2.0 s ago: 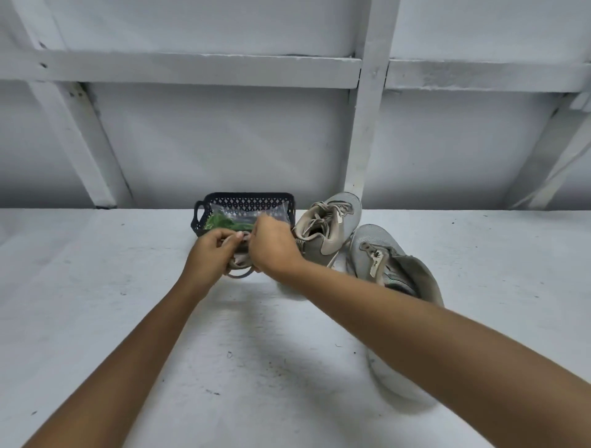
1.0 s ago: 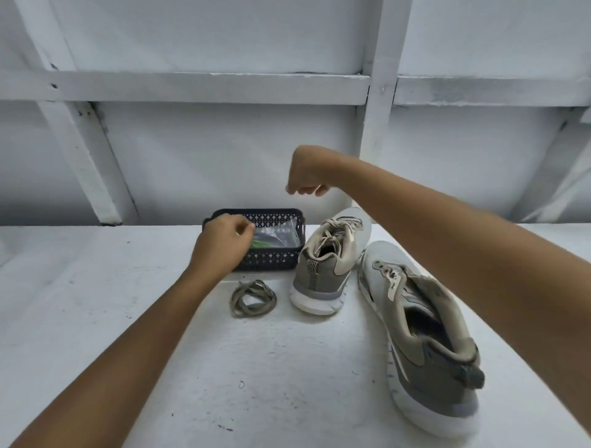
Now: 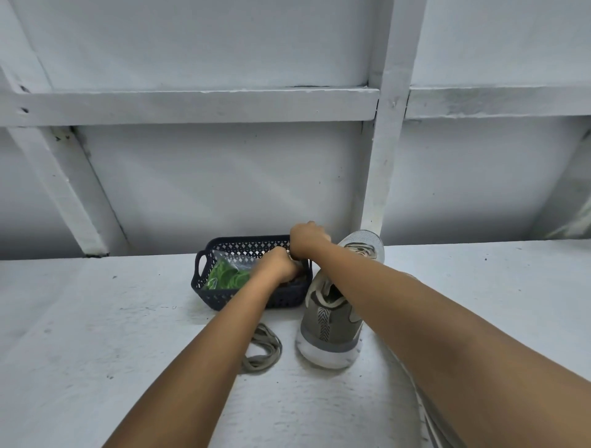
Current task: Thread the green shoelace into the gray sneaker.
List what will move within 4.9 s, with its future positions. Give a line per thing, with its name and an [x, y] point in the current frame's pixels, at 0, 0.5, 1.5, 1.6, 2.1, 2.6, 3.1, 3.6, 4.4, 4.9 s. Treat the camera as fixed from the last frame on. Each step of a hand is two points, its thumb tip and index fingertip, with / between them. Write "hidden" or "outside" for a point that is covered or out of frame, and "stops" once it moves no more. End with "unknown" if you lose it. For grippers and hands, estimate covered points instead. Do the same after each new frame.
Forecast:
clear plastic bag with green laces: [238, 272] [282, 270] [472, 298] [477, 301] [452, 286] [461, 280] [457, 277] [444, 267] [432, 268] [394, 262]
green shoelace: hidden hidden [367, 277] [369, 278] [383, 269] [401, 265] [405, 263] [402, 262] [424, 253] [459, 255]
left hand: [295, 269]/[291, 275] [289, 233]/[288, 239] [356, 218]/[367, 224] [365, 217]/[375, 225] [328, 232]/[314, 223] [351, 243]/[356, 249] [363, 249]/[365, 252] [344, 242]/[348, 246] [326, 242]/[333, 241] [313, 243]/[321, 240]
right hand: [299, 246]/[303, 235] [281, 214]/[287, 215] [439, 232]/[448, 231] [452, 235]/[452, 226] [451, 272]/[417, 259] [433, 262]/[421, 258] [416, 261]/[413, 253] [428, 253]/[417, 246] [450, 237]/[437, 237] [479, 232]/[471, 234]

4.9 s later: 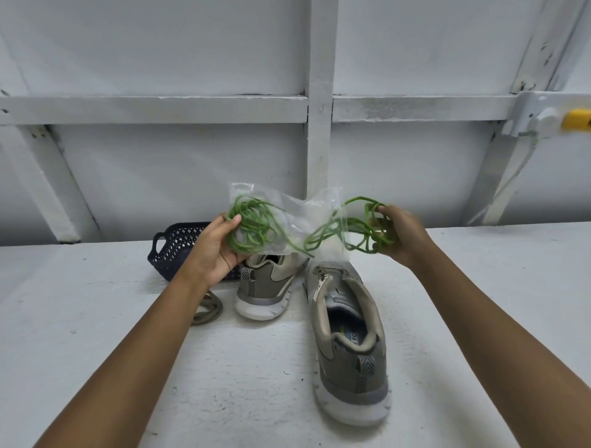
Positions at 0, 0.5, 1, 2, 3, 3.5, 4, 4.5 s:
clear plastic bag with green laces: [288, 224] [280, 224] [272, 215] [196, 223] [219, 245] stops
green shoelace: [358, 226] [345, 249] [373, 269] hidden [377, 274] [387, 282] [358, 248] [351, 240]
left hand: [243, 218]/[249, 215] [240, 216]/[245, 215] [228, 209]/[236, 204] [189, 228]/[180, 221] [309, 225]/[314, 221] [328, 239]/[330, 242] [315, 198]/[318, 209] [345, 237]/[338, 237]
right hand: [378, 209]/[369, 210] [333, 243]/[325, 237] [362, 259]/[354, 253] [249, 219]/[249, 223] [346, 245]/[341, 244] [355, 261]/[359, 266] [352, 211]/[353, 218] [346, 197]/[347, 205]

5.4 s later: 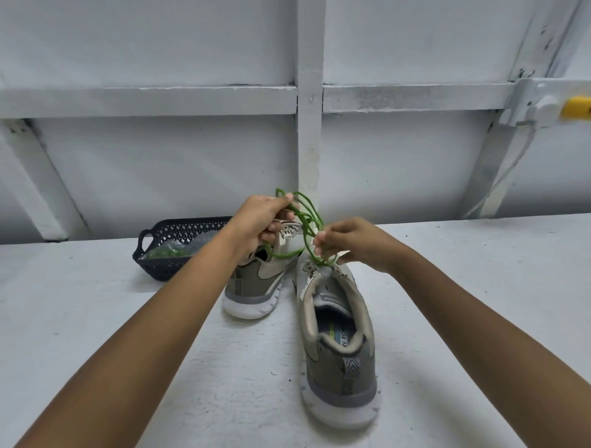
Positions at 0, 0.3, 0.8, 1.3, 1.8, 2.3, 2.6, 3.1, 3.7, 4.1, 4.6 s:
green shoelace: [309, 229] [311, 240] [298, 243] [322, 233] [329, 242] [329, 242] [329, 243] [329, 242] [329, 244] [328, 245] [312, 240]
left hand: [291, 197]/[296, 209] [278, 192]/[274, 196] [273, 170]/[285, 179] [317, 236]/[319, 239] [310, 279]/[310, 275] [304, 261]/[303, 253] [298, 248]/[304, 247] [297, 253]/[302, 250] [299, 260]/[302, 264] [320, 263]/[309, 267] [307, 262]/[307, 274]
right hand: [316, 233]/[315, 246] [323, 214]/[315, 223] [303, 223]/[292, 232] [323, 196]/[311, 202] [333, 215]/[329, 227] [346, 252]/[340, 246] [346, 257]/[345, 254] [345, 259]/[345, 258] [338, 262]/[344, 258] [321, 266]/[338, 276] [338, 272]/[336, 271]

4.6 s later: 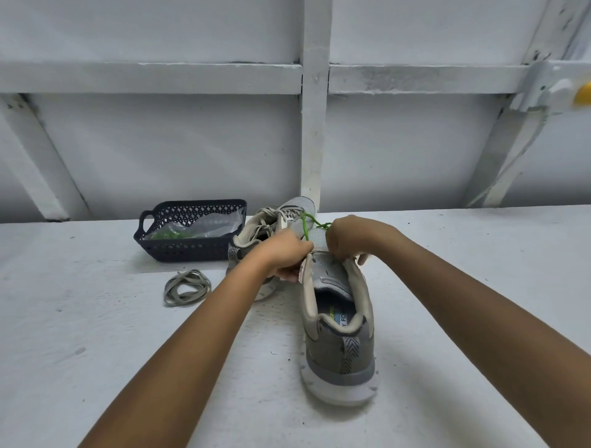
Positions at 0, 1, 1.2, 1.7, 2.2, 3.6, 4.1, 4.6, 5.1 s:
green shoelace: [314, 224] [341, 231] [343, 232] [338, 230] [335, 236] [343, 245] [339, 235] [324, 227] [332, 238]
left hand: [308, 246]/[308, 257] [306, 247]/[309, 258] [305, 248]/[309, 261] [326, 249]/[317, 261] [326, 261]/[311, 255] [307, 213]/[318, 216] [310, 236]/[317, 241] [310, 223]/[317, 226] [319, 212]/[318, 200]
right hand: [339, 256]/[337, 256] [318, 252]/[320, 250] [317, 254]/[321, 257] [325, 239]/[329, 239] [320, 199]/[321, 200] [343, 216]/[344, 226] [343, 213]/[346, 215] [333, 189]/[327, 184] [316, 214]/[317, 228]

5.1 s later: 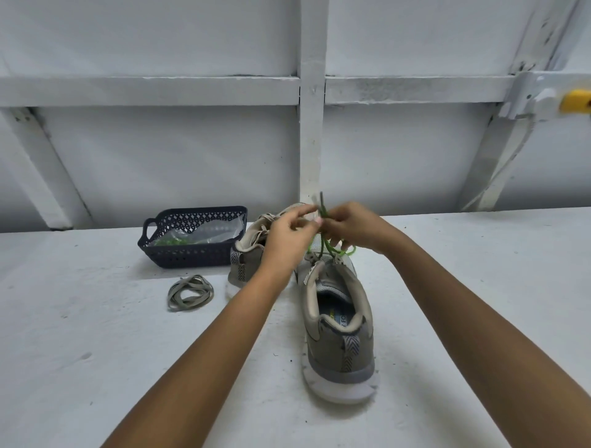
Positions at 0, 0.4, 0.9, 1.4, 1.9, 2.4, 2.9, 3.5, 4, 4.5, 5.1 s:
green shoelace: [331, 242] [329, 232] [328, 244] [302, 266] [329, 232] [328, 266] [352, 245] [347, 275] [336, 305] [338, 291] [345, 287]
left hand: [318, 217]/[317, 206] [345, 252]/[314, 237] [319, 228]/[322, 246] [327, 236]/[328, 234] [334, 251]/[311, 235] [316, 239]/[324, 249] [335, 254]/[317, 246] [322, 247]/[331, 256] [319, 245]/[324, 246] [334, 254]/[322, 263] [340, 255]/[316, 247]
right hand: [315, 219]/[316, 233] [326, 187]/[319, 203] [312, 226]/[292, 216] [324, 245]/[326, 258] [304, 191]/[300, 200] [328, 248]/[319, 242] [313, 209]/[314, 218] [317, 224]/[302, 215] [322, 254]/[318, 259] [317, 197]/[306, 201] [310, 193]/[304, 207]

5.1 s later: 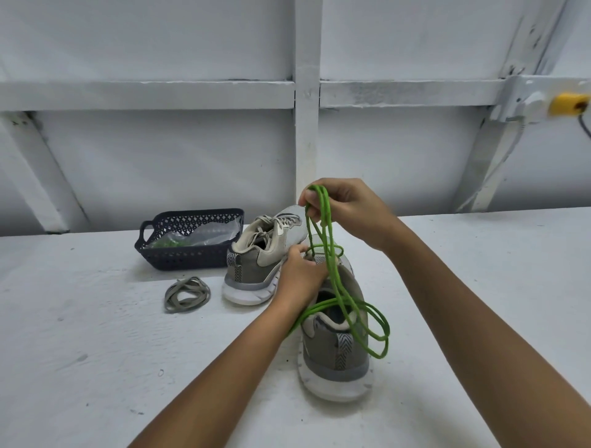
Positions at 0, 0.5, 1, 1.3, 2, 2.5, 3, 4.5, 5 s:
green shoelace: [339, 286] [352, 287] [330, 291] [326, 292] [301, 277] [277, 305] [277, 301] [314, 273] [282, 266]
left hand: [335, 255]/[312, 248] [344, 255]/[312, 246] [306, 216]/[315, 235] [290, 214]/[308, 225] [235, 186]/[243, 191] [177, 148]/[194, 142] [232, 157]/[239, 147] [342, 290]/[336, 283] [272, 216]/[277, 231]
right hand: [304, 194]/[298, 207] [297, 193]/[292, 205] [294, 183]/[286, 182] [295, 189]/[289, 187] [289, 213]/[282, 218] [261, 284]/[234, 295] [238, 260]/[242, 278] [356, 229]/[350, 230] [347, 249]/[345, 244]

